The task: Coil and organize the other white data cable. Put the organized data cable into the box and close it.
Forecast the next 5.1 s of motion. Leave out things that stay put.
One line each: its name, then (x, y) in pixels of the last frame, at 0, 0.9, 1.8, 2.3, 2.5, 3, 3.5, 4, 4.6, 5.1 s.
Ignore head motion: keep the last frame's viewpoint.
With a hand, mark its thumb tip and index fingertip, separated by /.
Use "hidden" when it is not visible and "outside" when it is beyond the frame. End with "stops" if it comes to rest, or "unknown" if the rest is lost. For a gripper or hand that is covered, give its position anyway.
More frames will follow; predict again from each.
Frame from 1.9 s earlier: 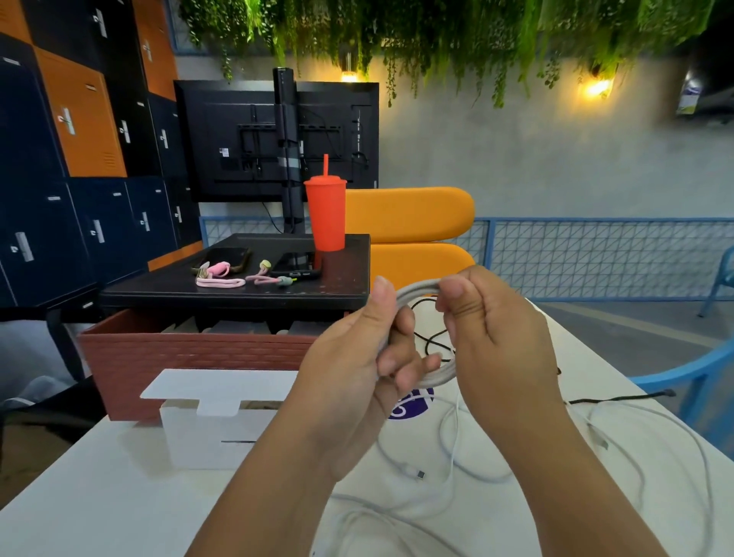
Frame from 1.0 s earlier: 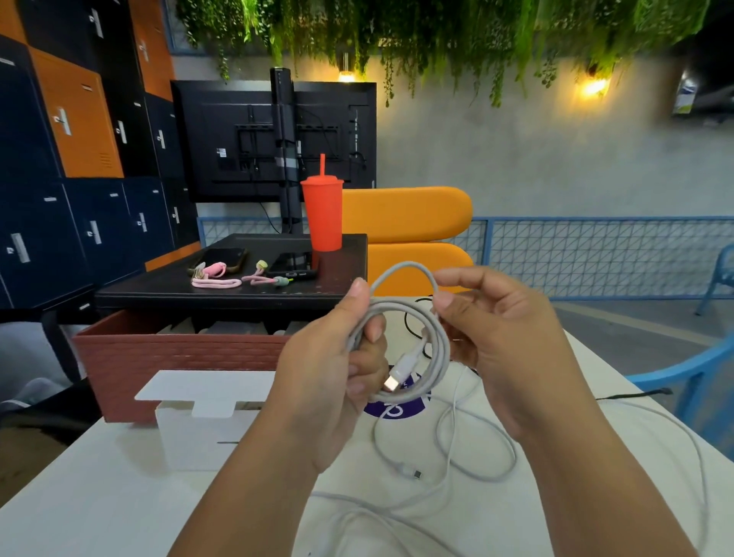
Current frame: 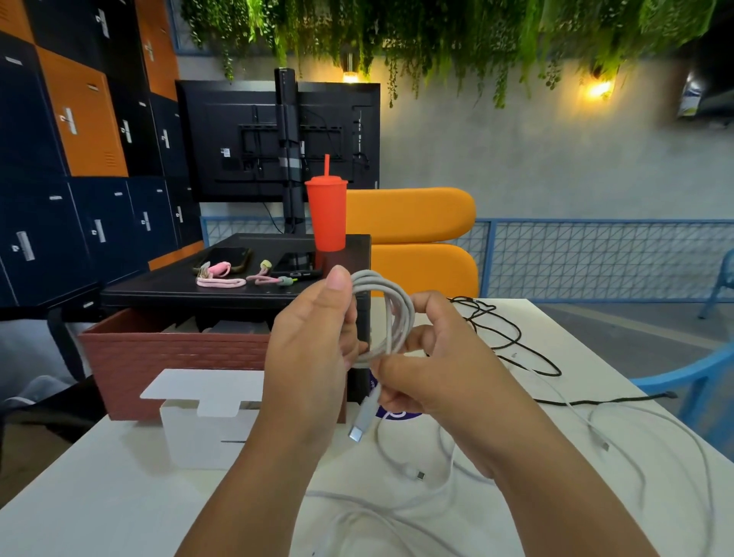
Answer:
white data cable: (378, 322) (376, 306) (400, 318) (414, 321) (409, 319) (422, 314) (394, 352) (360, 406) (339, 487) (322, 396)
small white cardboard box: (218, 423) (218, 423) (218, 423) (218, 423) (218, 423) (218, 423) (218, 423) (227, 438) (252, 438) (280, 452)
left hand: (346, 275)/(357, 319) (317, 259)/(350, 314) (352, 276)/(386, 326) (372, 299)/(402, 306) (367, 298)/(398, 304) (334, 309)/(353, 302) (132, 385)/(123, 359) (195, 387)/(196, 396) (230, 409)/(226, 377) (272, 427)/(269, 370)
right hand: (369, 364)/(372, 318) (416, 296)/(423, 298) (418, 312)/(396, 291) (439, 294)/(432, 287) (429, 306)/(419, 293) (438, 298)/(437, 289) (400, 331)/(397, 310) (368, 389)/(358, 381) (336, 464)/(323, 447) (332, 381)/(328, 377)

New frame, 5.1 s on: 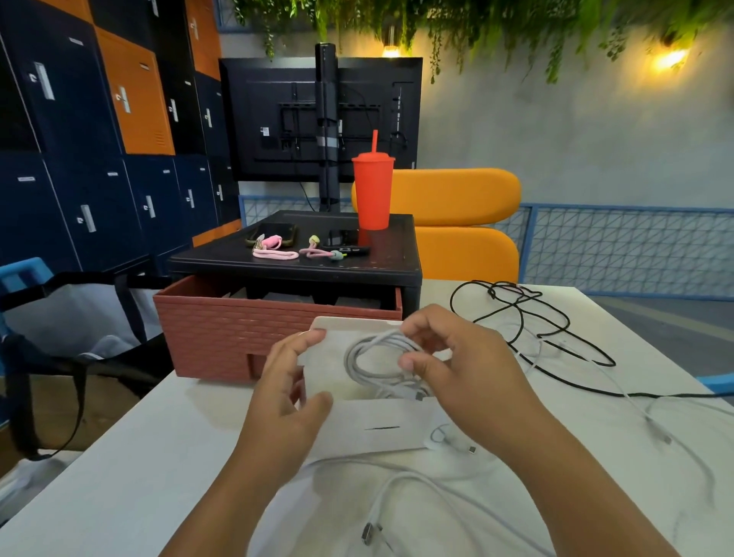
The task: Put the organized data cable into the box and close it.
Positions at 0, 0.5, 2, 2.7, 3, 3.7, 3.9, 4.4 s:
white data cable: (387, 364) (358, 396) hidden hidden hidden hidden hidden hidden
small white cardboard box: (365, 408) (380, 424) (363, 396) (369, 410) (375, 411) (368, 414) stops
left hand: (331, 392)/(332, 336) (357, 408)/(366, 343) (303, 391)/(306, 351) (324, 414)/(305, 346) (330, 419)/(310, 345) (321, 391)/(311, 351) (321, 393)/(315, 349) (317, 407)/(327, 375)
right hand: (395, 351)/(395, 345) (364, 385)/(353, 371) (430, 380)/(419, 355) (397, 388)/(422, 368) (390, 388)/(429, 363) (385, 399)/(421, 365) (386, 401)/(421, 367) (411, 408)/(418, 381)

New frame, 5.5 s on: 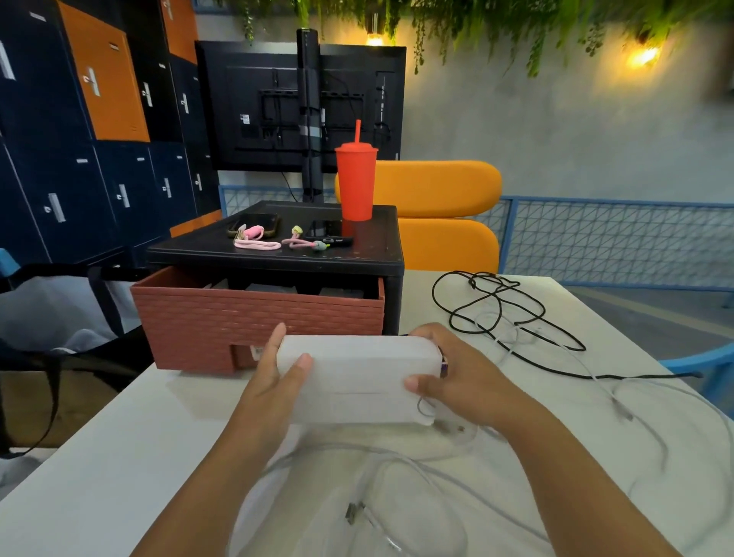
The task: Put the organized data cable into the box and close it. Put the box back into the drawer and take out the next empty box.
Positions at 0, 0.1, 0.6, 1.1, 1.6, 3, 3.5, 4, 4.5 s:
small white cardboard box: (359, 379) (387, 375) (501, 384) (575, 454) (584, 466) hidden hidden hidden hidden
red-brown plastic drawer: (257, 324) (257, 324) (257, 324) (257, 324) (257, 324) (264, 326) (263, 323) (261, 326) (231, 363)
left hand: (305, 351)/(289, 314) (329, 366)/(307, 317) (458, 399)/(433, 343) (538, 482)/(497, 419) (546, 478)/(537, 448) (316, 293)/(319, 301) (317, 299)/(316, 311) (316, 301)/(319, 313) (302, 332)/(299, 347)
right hand: (402, 377)/(404, 342) (430, 356)/(430, 328) (543, 336)/(543, 354) (604, 407)/(617, 404) (604, 417)/(603, 407) (376, 257)/(376, 247) (375, 259)/(374, 247) (380, 260)/(375, 255) (379, 259)/(376, 253)

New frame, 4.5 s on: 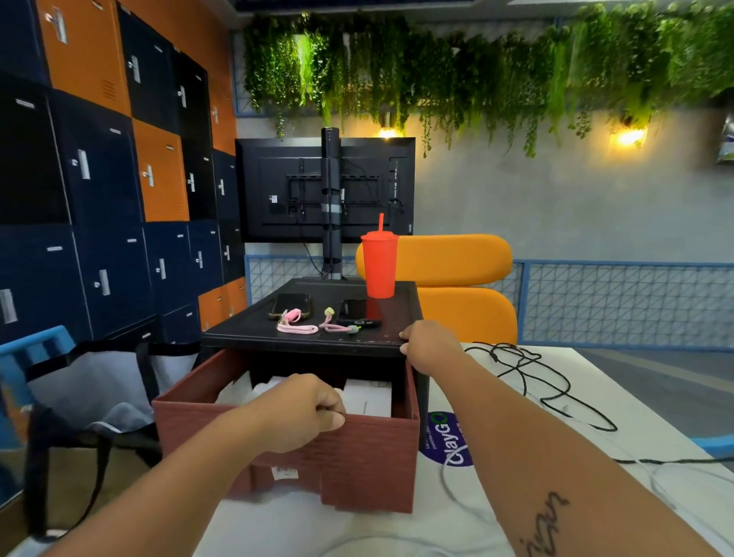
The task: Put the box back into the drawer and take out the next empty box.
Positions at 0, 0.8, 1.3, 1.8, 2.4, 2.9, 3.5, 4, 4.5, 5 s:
small white cardboard box: hidden hidden outside outside outside (377, 407) (320, 406) (290, 390) (302, 375) (306, 370)
red-brown plastic drawer: (289, 454) outside outside stops
left hand: (343, 418)/(343, 433) (315, 547)/outside (477, 533)/(488, 477) (565, 543)/(561, 474) (589, 484)/(512, 287) (371, 426)/(401, 303) (294, 438)/(353, 380) (297, 411)/(343, 385) (314, 422)/(334, 402) (302, 415)/(333, 386)
right hand: (408, 342)/(404, 335) (405, 344)/(405, 324) (542, 453)/(529, 402) outside/(549, 479) (530, 425)/(557, 250) (418, 336)/(404, 314) (389, 446)/(398, 387) (399, 448)/(400, 387) (399, 447)/(401, 385) (397, 444)/(402, 381)

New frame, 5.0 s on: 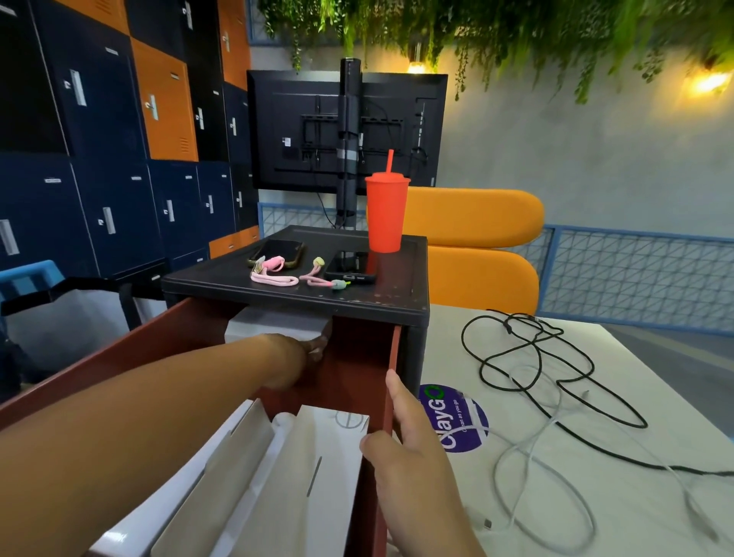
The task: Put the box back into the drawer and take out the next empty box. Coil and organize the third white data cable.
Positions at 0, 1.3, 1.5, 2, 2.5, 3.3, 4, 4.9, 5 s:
small white cardboard box: (278, 327) (168, 355) (168, 355) (168, 355) hidden hidden hidden hidden hidden
red-brown plastic drawer: (270, 436) (108, 541) (117, 532) (137, 485) (222, 409) (216, 446) stops
left hand: (274, 376)/(316, 346) outside outside (319, 420)/(248, 438) (342, 360)/(312, 374) (353, 546)/(353, 484) outside (349, 491)/(373, 514) (394, 495)/(427, 454)
right hand: (367, 431)/(383, 352) (416, 292)/(427, 292) (415, 299)/(423, 290) (415, 302)/(420, 287) (418, 303)/(426, 290) (428, 458)/(416, 440) outside outside outside

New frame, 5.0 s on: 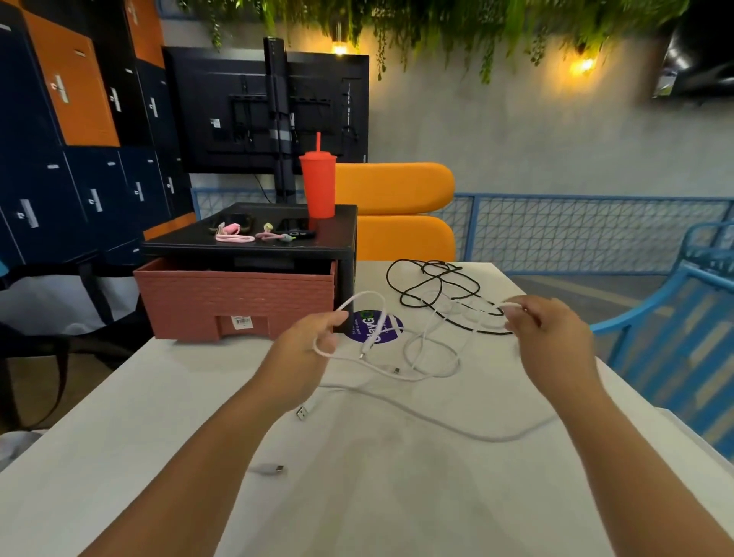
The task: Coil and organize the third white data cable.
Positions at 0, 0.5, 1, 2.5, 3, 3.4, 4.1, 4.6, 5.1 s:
thin white data cable: (407, 350) (375, 352) (365, 353) stops
long white USB cable: (419, 416) (419, 416) (389, 404) (387, 300) (351, 380) (331, 251) (335, 316) (387, 265) (380, 257)
left hand: (332, 334)/(349, 313) (306, 362)/(314, 324) (311, 381)/(313, 391) (208, 299)/(222, 297) (256, 271)/(289, 280) (332, 231)/(370, 247) (328, 211)/(356, 208) (391, 234)/(413, 252) (369, 210)/(395, 221)
right hand: (507, 300)/(497, 304) (489, 352)/(487, 361) (420, 390)/(425, 348) (579, 215)/(573, 202) (475, 316)/(458, 303) (338, 269)/(346, 230) (342, 327)/(374, 344) (404, 217)/(408, 226) (393, 202)/(394, 235)

